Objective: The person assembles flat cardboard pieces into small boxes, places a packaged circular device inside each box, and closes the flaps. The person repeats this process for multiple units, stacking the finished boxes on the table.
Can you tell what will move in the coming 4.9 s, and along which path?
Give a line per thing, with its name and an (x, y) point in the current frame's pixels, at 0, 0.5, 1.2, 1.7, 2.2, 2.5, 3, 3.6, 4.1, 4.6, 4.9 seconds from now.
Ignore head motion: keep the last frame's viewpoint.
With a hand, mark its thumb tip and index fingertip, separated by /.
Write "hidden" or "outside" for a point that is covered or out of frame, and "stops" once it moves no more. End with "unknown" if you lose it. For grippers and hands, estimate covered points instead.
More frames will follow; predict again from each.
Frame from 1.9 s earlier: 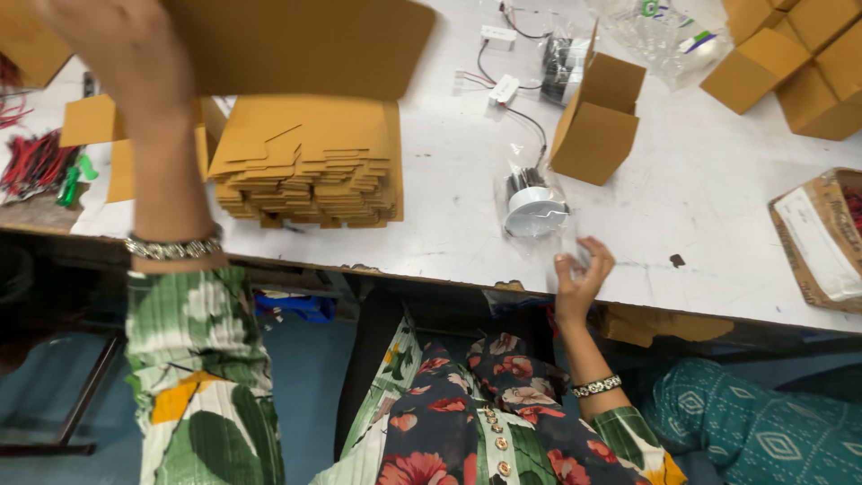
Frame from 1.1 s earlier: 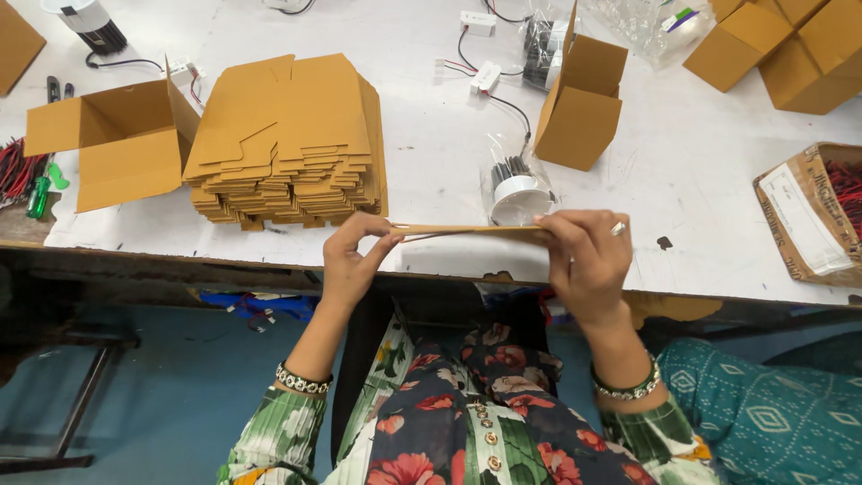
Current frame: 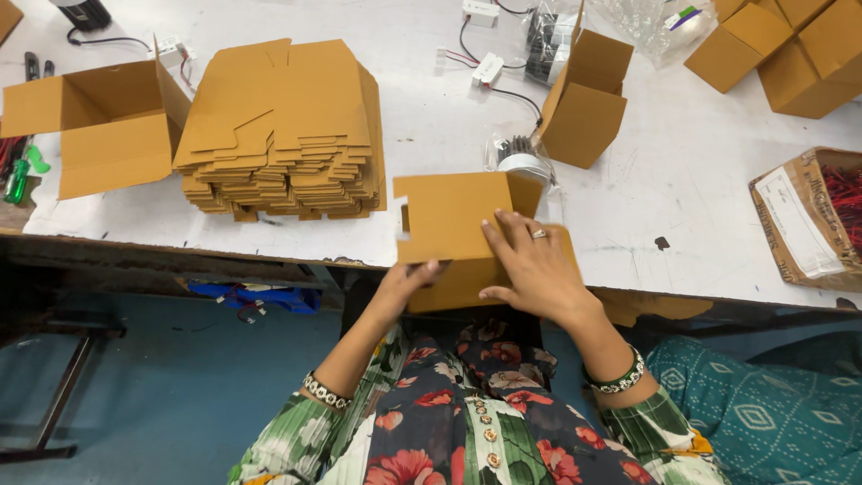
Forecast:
brown cardboard box: (471, 236) (475, 298) (478, 334) (476, 323) (475, 331) (476, 326) (480, 323) (469, 316) (489, 296) (617, 226) (622, 181)
left hand: (435, 262)/(440, 261) (437, 333)/(444, 307) (480, 351)/(485, 318) (412, 294)/(422, 286) (454, 334)/(448, 311) (452, 339)/(453, 299) (458, 347)/(454, 326) (453, 325)/(453, 296) (398, 288)/(399, 267) (172, 206)/(149, 193) (147, 183)/(120, 128)
right hand: (482, 299)/(487, 221) (503, 259)/(491, 225) (526, 282)/(497, 281) (537, 300)/(501, 274) (490, 331)/(490, 299) (491, 341)/(491, 300) (493, 352)/(495, 318) (515, 337)/(506, 276) (527, 367)/(538, 262) (626, 240)/(603, 198) (589, 235)/(576, 189)

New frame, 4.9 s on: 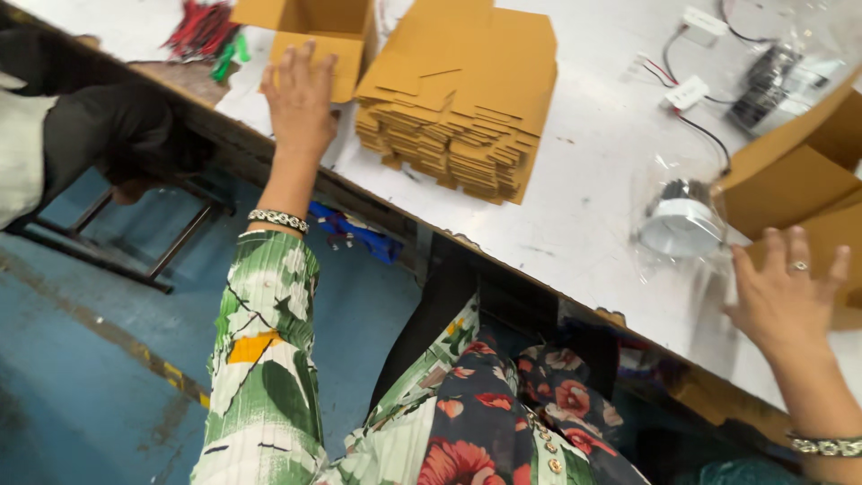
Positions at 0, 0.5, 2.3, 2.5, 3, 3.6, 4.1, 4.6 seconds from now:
brown cardboard box: (815, 263) outside stops
brown cardboard box: hidden (453, 51) (639, 110) (664, 259) (572, 316) (595, 346) (584, 330) (583, 325)
left hand: (327, 109)/(328, 56) (498, 148)/(486, 86) outside (649, 127)/(679, 124) (632, 213)/(639, 205) (643, 228)/(648, 229) (565, 303)/(536, 265) (560, 297)/(540, 248)
right hand: (731, 304)/(737, 250) (630, 325)/(661, 291) (775, 277)/(765, 237) (698, 273)/(664, 230) (604, 298)/(581, 275) (652, 296)/(629, 285) (645, 293)/(653, 298) (639, 311)/(641, 303)

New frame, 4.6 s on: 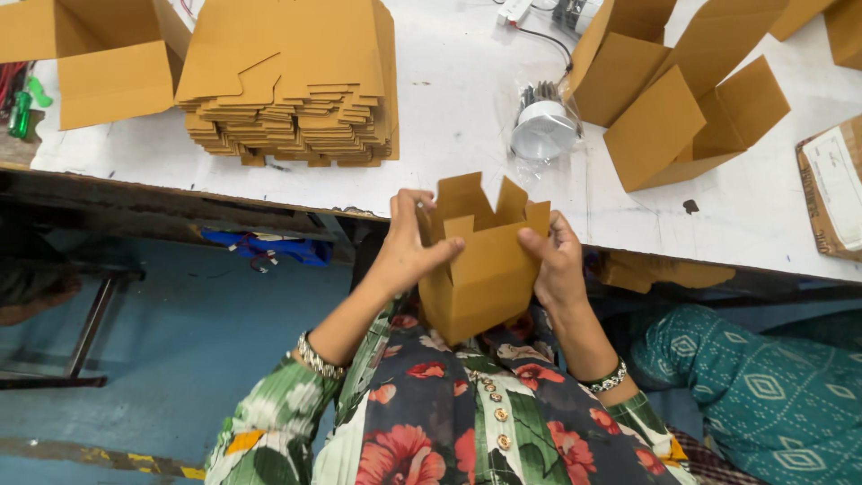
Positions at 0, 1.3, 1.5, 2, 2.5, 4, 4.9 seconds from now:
brown cardboard box: (482, 263) (484, 297) (494, 300) (490, 298) (484, 300) (481, 314) (434, 287)
left hand: (458, 243)/(426, 202) (456, 275)/(448, 227) (466, 293)/(451, 237) (456, 300)/(447, 253) (466, 317)/(451, 298) (467, 313)/(465, 268) (405, 265)/(405, 245)
right hand: (533, 230)/(534, 222) (509, 291)/(536, 241) (514, 292)/(541, 241) (512, 297)/(537, 240) (523, 286)/(520, 244) (483, 317)/(487, 272) (496, 300)/(479, 295)

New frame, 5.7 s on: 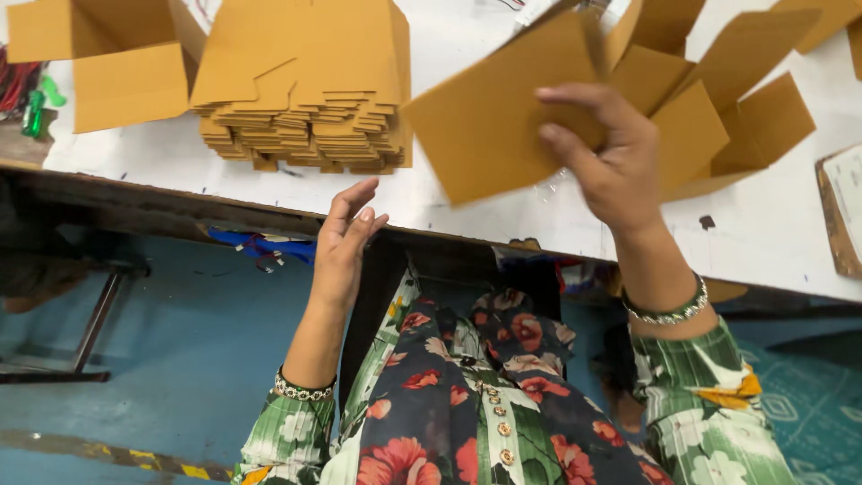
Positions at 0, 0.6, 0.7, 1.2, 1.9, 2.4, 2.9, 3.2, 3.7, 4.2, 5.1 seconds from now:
brown cardboard box: (512, 108) (532, 48) stops
brown cardboard box: (299, 51) (299, 51) (299, 51) outside outside (488, 203) (488, 249) (489, 252) (493, 273) (509, 289) (517, 289)
left hand: (369, 211)/(373, 183) (312, 104)/(276, 67) (323, 91)/(286, 60) (334, 58)/(301, 15) outside (438, 130)/(430, 99) (459, 231)/(433, 206) (494, 259)/(482, 231) (472, 190)/(468, 165) (482, 251)/(492, 230) (466, 299)/(479, 273)
right hand: (547, 133)/(548, 104) (456, 120)/(454, 82) (427, 132)/(425, 87) (390, 102)/(377, 63) (468, 124)/(548, 6) (544, 172)/(564, 139) (537, 218)/(562, 171) (521, 274)/(540, 178) (512, 311)/(541, 206) (523, 319)/(538, 228) (538, 341)/(549, 253)

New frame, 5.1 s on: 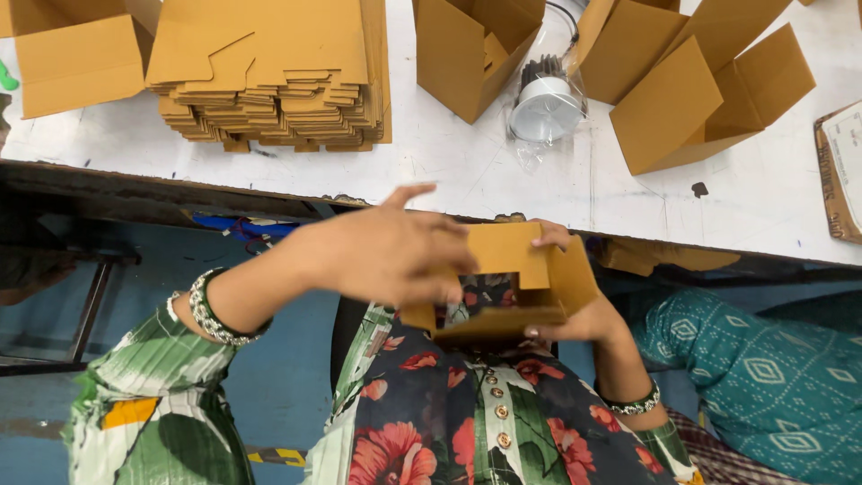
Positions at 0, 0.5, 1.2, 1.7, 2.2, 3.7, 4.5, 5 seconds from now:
brown cardboard box: (496, 286) (490, 290) (496, 312) (500, 306) (487, 284) (489, 287) (490, 288) (500, 274)
left hand: (448, 296)/(462, 268) (454, 294)/(437, 226) (467, 322)/(450, 254) (471, 371)/(446, 237) (450, 292)/(432, 250) (452, 282)/(447, 247) (447, 288)/(442, 254) (468, 347)/(444, 239)
right hand: (525, 333)/(534, 243) (518, 350)/(527, 251) (513, 315)/(521, 258) (515, 304)/(519, 248) (517, 304)/(517, 240) (480, 341)/(476, 293) (500, 344)/(504, 299) (505, 326)/(569, 245)

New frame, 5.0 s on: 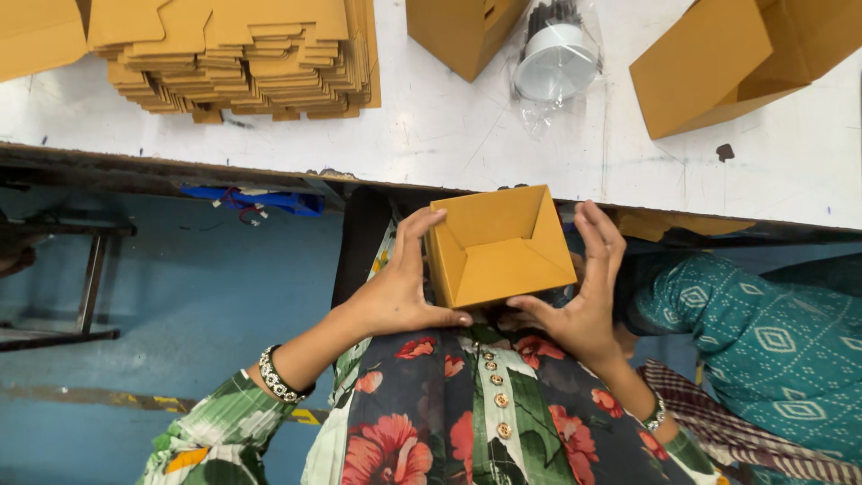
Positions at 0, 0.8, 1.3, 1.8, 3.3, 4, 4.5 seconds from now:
brown cardboard box: (501, 247) (465, 89) (465, 89) (421, 64) (403, 76) stops
round LED light in plastic bag: (555, 57) (555, 57) (555, 57) (551, 64) (630, 251) (532, 259) (492, 306)
left hand: (468, 323)/(440, 208) (373, 167)/(385, 162) (437, 196)/(322, 122) (431, 178)/(346, 105) (591, 158)/(600, 117) (528, 261)/(538, 209) (514, 303)/(511, 268)
right hand: (507, 303)/(579, 213) (516, 246)/(541, 170) (489, 209)/(493, 169) (589, 87)/(534, 40) (610, 266)/(634, 231) (513, 289)/(543, 223) (492, 342)/(507, 248)

